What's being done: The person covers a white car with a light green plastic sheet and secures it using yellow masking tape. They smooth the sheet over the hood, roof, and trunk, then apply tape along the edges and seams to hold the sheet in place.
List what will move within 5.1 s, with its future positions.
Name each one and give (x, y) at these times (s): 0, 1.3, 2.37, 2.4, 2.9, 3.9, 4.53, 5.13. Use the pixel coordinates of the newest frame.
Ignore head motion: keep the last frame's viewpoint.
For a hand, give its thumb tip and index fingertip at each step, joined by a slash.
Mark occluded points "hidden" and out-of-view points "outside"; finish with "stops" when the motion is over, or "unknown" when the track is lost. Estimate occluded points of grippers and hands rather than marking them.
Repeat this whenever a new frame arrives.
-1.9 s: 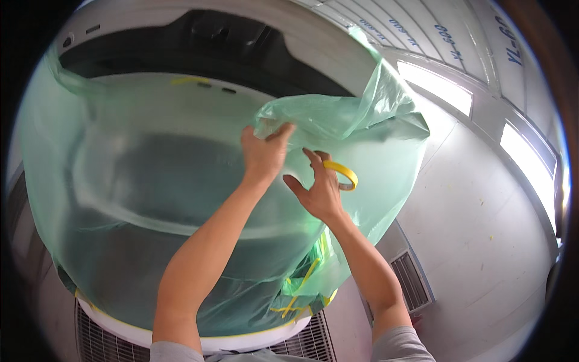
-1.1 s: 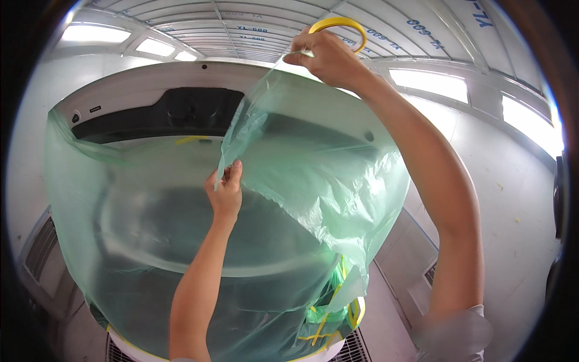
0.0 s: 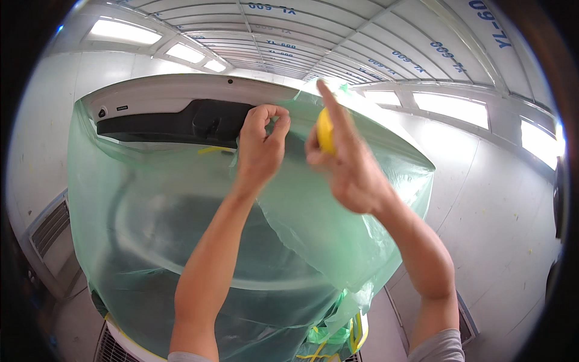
yellow masking tape roll: (326, 132) (298, 144) (318, 123) (316, 122) (310, 117) hidden (457, 276) outside
light green plastic sheet: (344, 199) (362, 199) (363, 206) (363, 207) (350, 197) (365, 189) (363, 262) (363, 262)
left hand: (283, 118)/(279, 115) (291, 137)/(284, 132) (267, 103)/(253, 99) (266, 103)/(250, 99) (255, 96)/(247, 91) (276, 104)/(251, 95) unknown
right hand: (317, 155)/(319, 89) (296, 161)/(302, 111) (303, 153)/(290, 111) (301, 152)/(287, 110) (290, 145)/(284, 105) (295, 128)/(304, 124) (448, 273)/(470, 260) outside

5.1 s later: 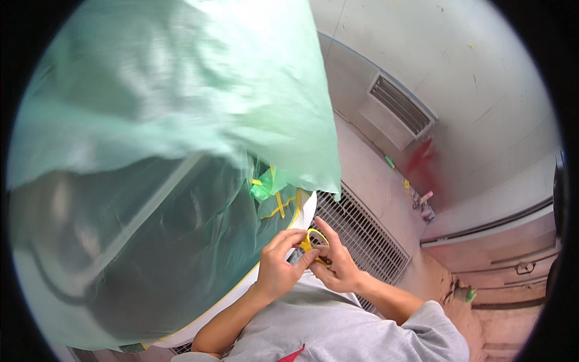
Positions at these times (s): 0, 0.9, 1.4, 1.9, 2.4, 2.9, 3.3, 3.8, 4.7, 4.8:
yellow masking tape roll: (316, 246) (305, 239) (307, 239) (313, 234) (314, 228) (299, 219) (295, 214) (271, 202) (280, 211) (281, 217)
light green plastic sheet: (208, 100) (208, 100) (208, 100) (185, 41) (196, 29) (196, 29) (193, 29) (153, 34) stops
short yellow tape strip: hidden (336, 216) (215, 160) (113, 114) (141, 81) (160, 69) (163, 74) stops
short yellow tape strip: hidden hidden hidden hidden hidden hidden hidden hidden (149, 130) (128, 101)
left hand: (316, 249)/(307, 235) (314, 215)/(297, 212) (194, 155)/(183, 171) (137, 100)/(132, 105) (163, 74)/(158, 78) (172, 65)/(159, 65) (154, 77)/(144, 85) (252, 188)/(246, 187) (142, 141)/(128, 154) (114, 111)/(99, 128)
right hand: (312, 264)/(321, 219) (307, 230)/(303, 234) (307, 230)/(304, 236) (308, 223)/(307, 227) (310, 218)/(310, 219) (297, 212)/(297, 213) (292, 208)/(292, 210) (274, 210)/(266, 198) (269, 194)/(268, 196) (268, 202)/(268, 204)

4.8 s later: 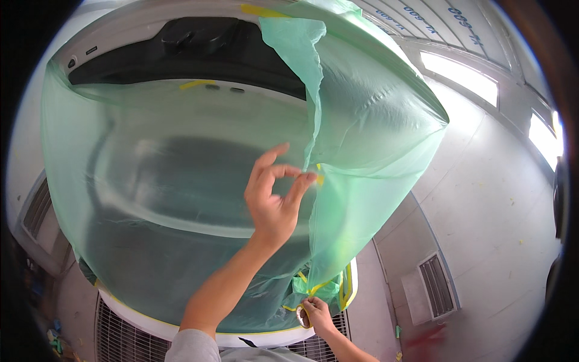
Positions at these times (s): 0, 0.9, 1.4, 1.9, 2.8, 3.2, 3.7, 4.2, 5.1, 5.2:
yellow masking tape roll: (304, 317) (316, 322) (322, 325) (302, 282) (282, 297) (293, 302) (298, 309) (279, 287) (279, 269) (274, 281)
light green plastic sheet: (362, 163) (350, 134) (352, 146) (352, 146) (350, 147) (346, 144) (343, 143) (351, 155) stops
short yellow tape strip: (317, 179) (258, 80) (256, 74) hidden hidden hidden hidden hidden hidden hidden
short yellow tape strip: hidden hidden hidden hidden (217, 113) (171, 70) (175, 58) (170, 61) (170, 61) hidden
short yellow tape strip: hidden hidden hidden hidden hidden hidden hidden hidden (316, 100) (328, 15)
left hand: (308, 177)/(291, 174) (258, 79)/(250, 78) (237, 86)/(227, 95) (299, 282)/(295, 279) (224, 118)/(206, 122) (175, 68)/(168, 74) (178, 55)/(169, 61) (205, 132)/(203, 141) (304, 92)/(291, 94) (328, 12)/(304, 9)
right hand: (305, 301)/(302, 302) (322, 316)/(321, 316) (319, 314)/(319, 315) (299, 287)/(303, 269) (284, 282)/(282, 284) (294, 289)/(293, 291) (299, 296)/(299, 296) (282, 286)/(281, 276) (287, 245)/(283, 251) (278, 257)/(275, 263)

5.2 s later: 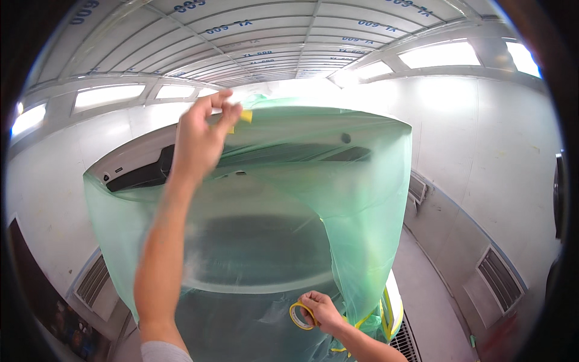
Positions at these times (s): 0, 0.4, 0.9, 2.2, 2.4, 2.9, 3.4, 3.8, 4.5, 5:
yellow masking tape roll: (302, 316) (323, 322) (335, 324) (395, 299) (387, 282) (365, 291) (364, 292) (386, 293) (404, 281) (436, 319)
light green plastic sheet: (344, 199) (344, 194) (341, 195) (343, 234) (343, 234) (348, 218) (349, 213) (347, 215) (336, 223) (349, 233)
short yellow tape strip: (245, 116) (239, 88) hidden hidden hidden hidden hidden hidden hidden hidden
left hand: (242, 116)/(231, 120) (250, 93)/(240, 91) (237, 101)/(229, 96) unknown
right hand: (303, 295)/(301, 301) (321, 306)/(320, 311) (332, 308)/(332, 313) (375, 300)/(393, 288) (359, 285)/(372, 273) (344, 294)/(351, 288) (346, 295)/(351, 293) (367, 289)/(369, 291) (389, 282)/(389, 283) (423, 320)/(422, 323)

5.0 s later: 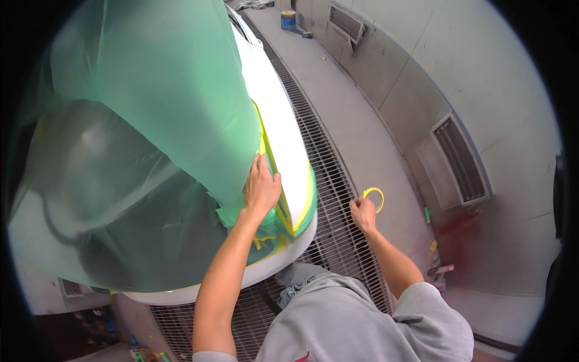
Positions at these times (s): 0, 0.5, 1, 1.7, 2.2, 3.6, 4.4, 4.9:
yellow masking tape roll: (372, 201) (364, 172) (381, 136) (272, 84) (249, 78) (240, 88) (242, 63) (242, 60)
left hand: (278, 175)/(262, 155) (297, 153)/(276, 138) (276, 136)/(251, 127) (276, 120)/(253, 114) (276, 113)/(254, 109) (266, 110)/(249, 112) (257, 96)/(240, 99) (239, 94)/(228, 99)
right hand: (353, 200)/(353, 203) (348, 183)/(348, 183) (368, 144)/(369, 147) (271, 106)/(266, 104) (253, 104)/(242, 100) (255, 108)/(244, 109) (246, 87)/(238, 85) (246, 83)/(239, 79)

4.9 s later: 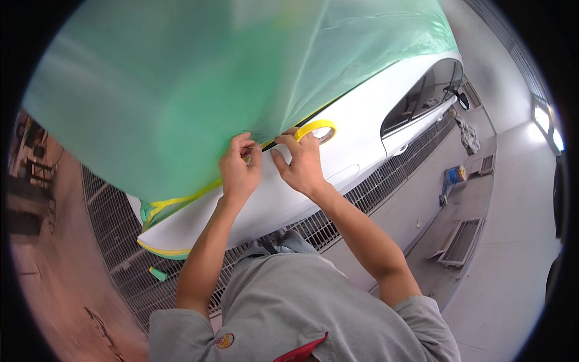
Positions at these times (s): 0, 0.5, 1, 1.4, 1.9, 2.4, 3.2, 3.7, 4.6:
yellow masking tape roll: (315, 133) (354, 100) (391, 65) (377, 40) (395, 11) outside hidden hidden (26, 183)
light green plastic sheet: (217, 86) (217, 86) (217, 86) (217, 86) (217, 86) outside (183, 27) stops
left hand: (258, 148)/(248, 137) (292, 163)/(286, 152) (316, 71)/(295, 44) (322, 10)/outside unknown
right hand: (277, 152)/(280, 141) (315, 102)/(323, 91) (361, 67)/(369, 51) (352, 47)/(357, 31) (362, 4)/outside outside unknown

